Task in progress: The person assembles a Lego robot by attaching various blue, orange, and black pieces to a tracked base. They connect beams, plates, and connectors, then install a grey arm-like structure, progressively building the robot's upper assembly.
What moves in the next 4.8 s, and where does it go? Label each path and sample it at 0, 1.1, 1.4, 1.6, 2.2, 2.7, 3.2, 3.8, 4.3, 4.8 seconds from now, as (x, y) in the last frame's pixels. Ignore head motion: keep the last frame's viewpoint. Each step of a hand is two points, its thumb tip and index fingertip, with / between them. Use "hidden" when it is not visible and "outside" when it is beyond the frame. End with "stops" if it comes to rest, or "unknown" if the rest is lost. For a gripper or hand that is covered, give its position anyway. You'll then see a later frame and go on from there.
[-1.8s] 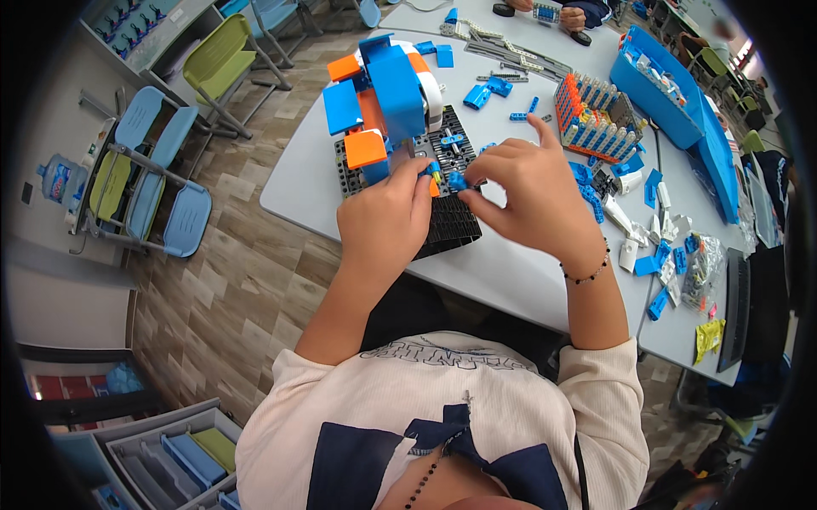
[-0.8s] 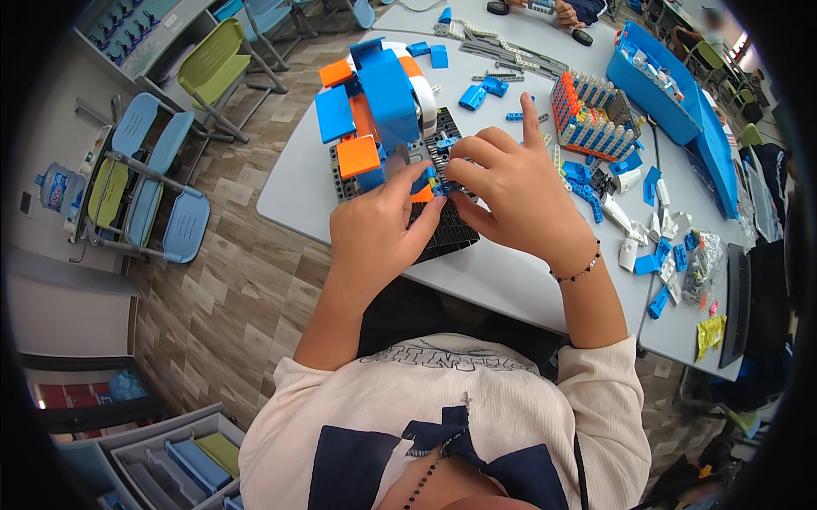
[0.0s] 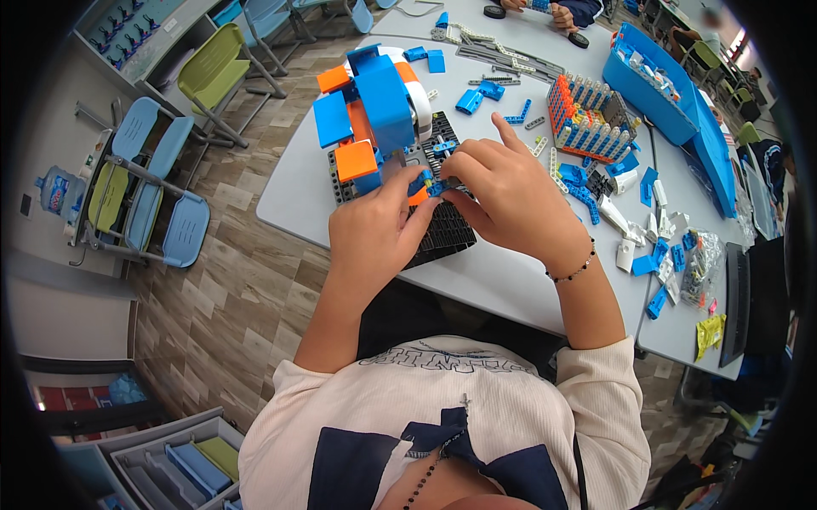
blue, orange and white tracked Lego robot: (389, 158) (389, 159) (389, 158) (390, 158) (390, 156) (389, 161) (361, 164) (347, 156) (343, 152) (332, 152)
blue Lego arm with grey claw: (440, 186) (439, 184) (437, 184) (433, 179) (438, 165) (438, 165) (392, 183) (312, 193) (304, 190) (298, 191)
left hand: (434, 203)/(419, 178) (433, 199)/(418, 173) (434, 199)/(420, 175) (432, 197)/(420, 175) (419, 208)/(410, 177) (372, 255)/(323, 209) (369, 257)/(324, 205) (308, 233)/(276, 205) (276, 181)/(289, 179) (241, 201)/(256, 183)
right hand: (456, 191)/(457, 179) (458, 179)/(453, 172) (453, 183)/(444, 173) (449, 181)/(441, 165) (479, 180)/(468, 147) (526, 266)/(508, 268) (476, 255)/(457, 198) (468, 271)/(451, 247) (466, 265)/(447, 245) (465, 262)/(447, 245)

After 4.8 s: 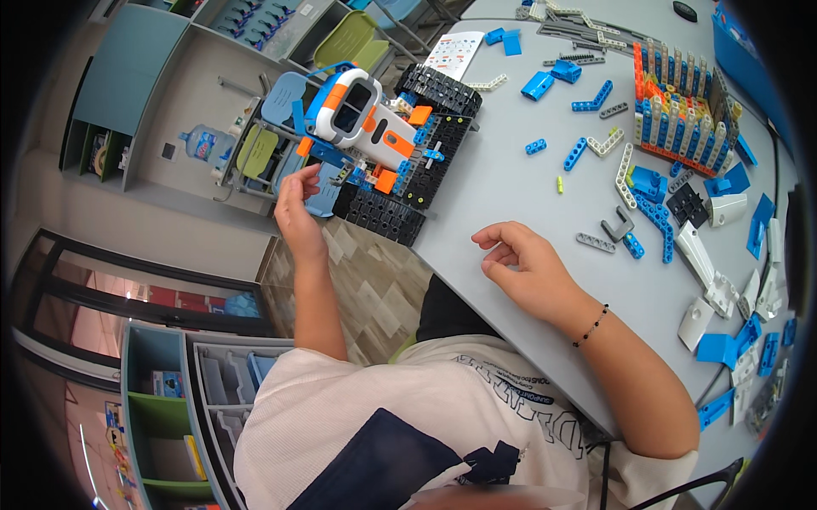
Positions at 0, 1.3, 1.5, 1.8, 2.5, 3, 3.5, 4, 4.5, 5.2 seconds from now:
blue, orange and white tracked Lego robot: (383, 142) (424, 150) (431, 150) (434, 149) (419, 168) (444, 149) (442, 145) (451, 151) (440, 149) (442, 146)
blue Lego arm with grey claw: (350, 173) (467, 165) (475, 164) (496, 158) (459, 173) (501, 140) (512, 121) (512, 117) (506, 121) (506, 121)
left hand: (296, 180)/(316, 166) (404, 184)/(405, 170) (409, 187)/(408, 177) (424, 196)/(420, 183) (407, 210)/(400, 193) (447, 203)/(430, 199) (443, 218)/(432, 184) (438, 232)/(432, 202) (434, 235)/(424, 205) (462, 201)/(439, 181)
right hand: (489, 265)/(477, 243) (529, 249)/(523, 232) (528, 256)/(524, 238) (530, 250)/(530, 232) (504, 245)/(511, 221) (538, 216)/(546, 184) (576, 199)/(591, 166) (651, 197)/(660, 165) (597, 212)/(597, 193) (579, 208)/(579, 204)

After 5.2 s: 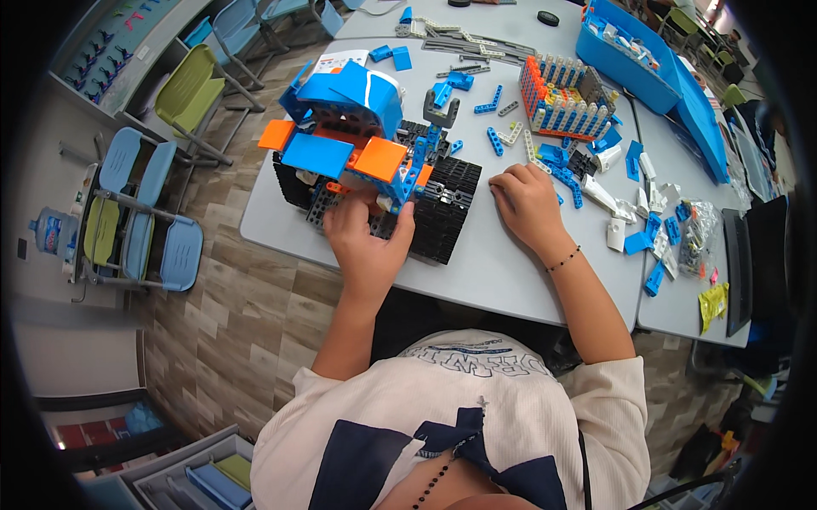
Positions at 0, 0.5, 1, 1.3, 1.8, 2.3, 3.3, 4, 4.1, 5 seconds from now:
blue, orange and white tracked Lego robot: (368, 161) (366, 159) (365, 157) (363, 158) (357, 164) (361, 171) (336, 132) (307, 96) (304, 92) (349, 157)
blue Lego arm with grey claw: (433, 130) (433, 130) (432, 128) (431, 129) (408, 139) (417, 151) hidden hidden hidden hidden
left hand: (409, 209)/(384, 194) (407, 217)/(385, 195) (405, 223)/(384, 189) (404, 224)/(383, 187) (395, 227)/(365, 185) (382, 233)/(380, 217) (339, 194)/(345, 178) (311, 109)/(316, 105) (306, 106)/(317, 102) (361, 187)/(350, 199)
right hand: (495, 191)/(496, 187) (495, 179)/(492, 160) (436, 174)/(429, 150) (418, 162)/(423, 156) (411, 164)/(424, 159) (414, 178)/(427, 176) (386, 268)/(409, 241) (397, 346)/(391, 336) (398, 337)/(393, 328) (436, 350)/(432, 340)

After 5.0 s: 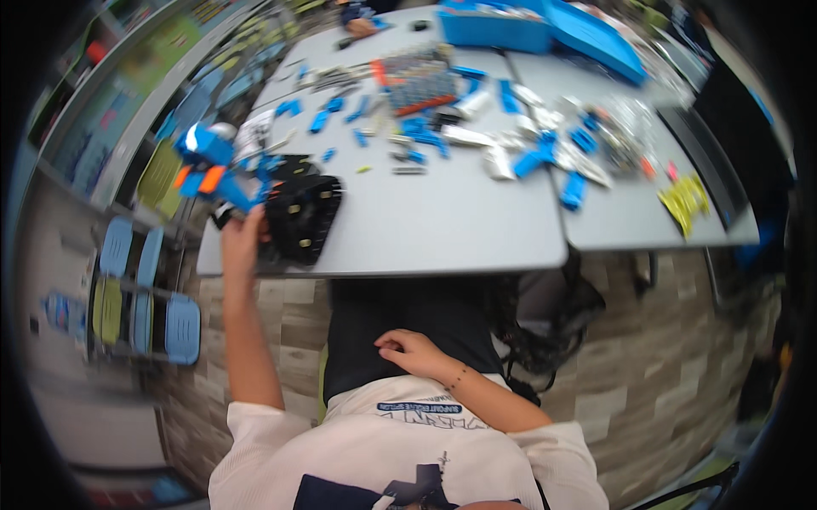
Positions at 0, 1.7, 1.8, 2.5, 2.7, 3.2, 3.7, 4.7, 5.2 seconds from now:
blue, orange and white tracked Lego robot: (259, 191) (255, 197) (254, 197) (249, 196) stops
left hand: (258, 205)/(260, 220) (275, 229)/(273, 224) (274, 230)/(274, 225) (264, 224)/(280, 228) (265, 224)/(276, 229) (263, 223)/(274, 233) (261, 220)/(278, 232) (262, 229)/(266, 234) (261, 228)/(267, 237)
right hand: (381, 353)/(378, 345) (282, 178)/(283, 181) (281, 180)/(283, 183) (273, 187)/(289, 189) (272, 193)/(286, 191) (268, 190)/(285, 196) (271, 193)/(286, 196) (268, 198)/(283, 192) (265, 195)/(280, 191)

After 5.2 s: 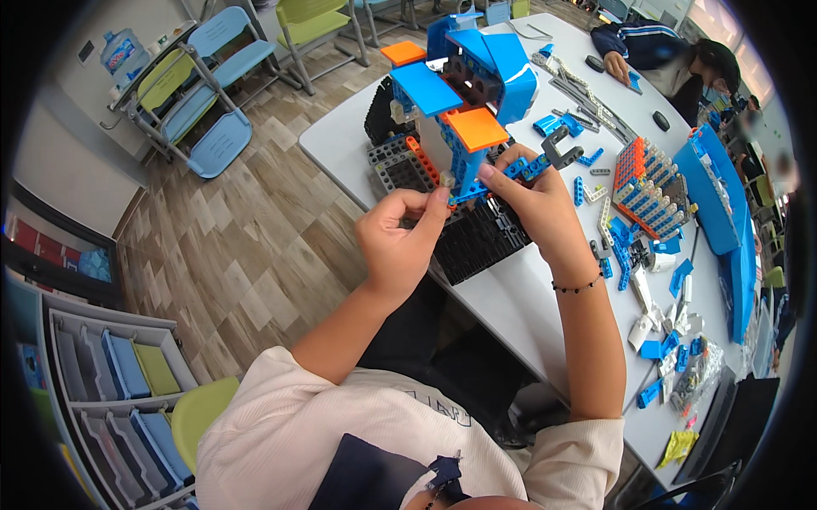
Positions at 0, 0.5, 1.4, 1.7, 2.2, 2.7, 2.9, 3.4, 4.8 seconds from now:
blue, orange and white tracked Lego robot: (449, 147) (446, 145) (447, 144) (450, 142) (450, 147) (450, 148) (450, 144) (430, 143) (429, 144)
blue Lego arm with grey claw: (539, 163) (529, 164) (530, 145) (535, 149) (541, 146) (543, 141) (536, 150) (486, 145) (485, 149)
left hand: (441, 194)/(436, 206) (430, 189)/(429, 201) (434, 190)/(433, 180) (438, 196)/(436, 184) (447, 202)/(445, 178) (447, 204)/(445, 180) (445, 201)/(441, 181) (408, 190)/(405, 169) (400, 174)/(395, 137)
right hand: (480, 169)/(495, 179) (469, 169)/(486, 179) (483, 155)/(487, 186) (486, 161)/(486, 182) (493, 160)/(486, 184) (492, 174)/(488, 181) (486, 171)/(487, 191) (460, 164)/(471, 180) (452, 160)/(449, 166)

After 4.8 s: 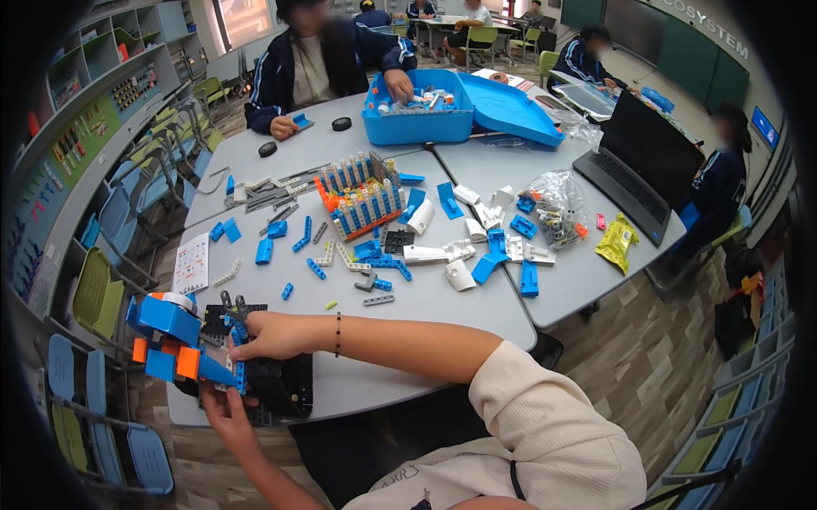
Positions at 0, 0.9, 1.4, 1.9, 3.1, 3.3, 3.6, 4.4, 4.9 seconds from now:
blue Lego arm with grey claw: (237, 328) (238, 329) (233, 328) (235, 349) (249, 294) (247, 298) (246, 298) (235, 309) (233, 306)
left hand: (228, 387)/(204, 368) (234, 388)/(211, 366) (230, 389)/(208, 369) (228, 399)/(200, 370) (242, 382)/(230, 367) (246, 382)/(236, 374) (249, 379)/(236, 375) (244, 380)/(231, 379) (241, 379)/(230, 379)
right hand: (229, 358)/(236, 359) (232, 360)/(238, 360) (232, 357)/(231, 350) (234, 369)/(235, 359) (237, 326)/(242, 321) (237, 331)/(244, 326) (235, 332)/(243, 327) (228, 337)/(241, 332) (228, 327)/(229, 318)

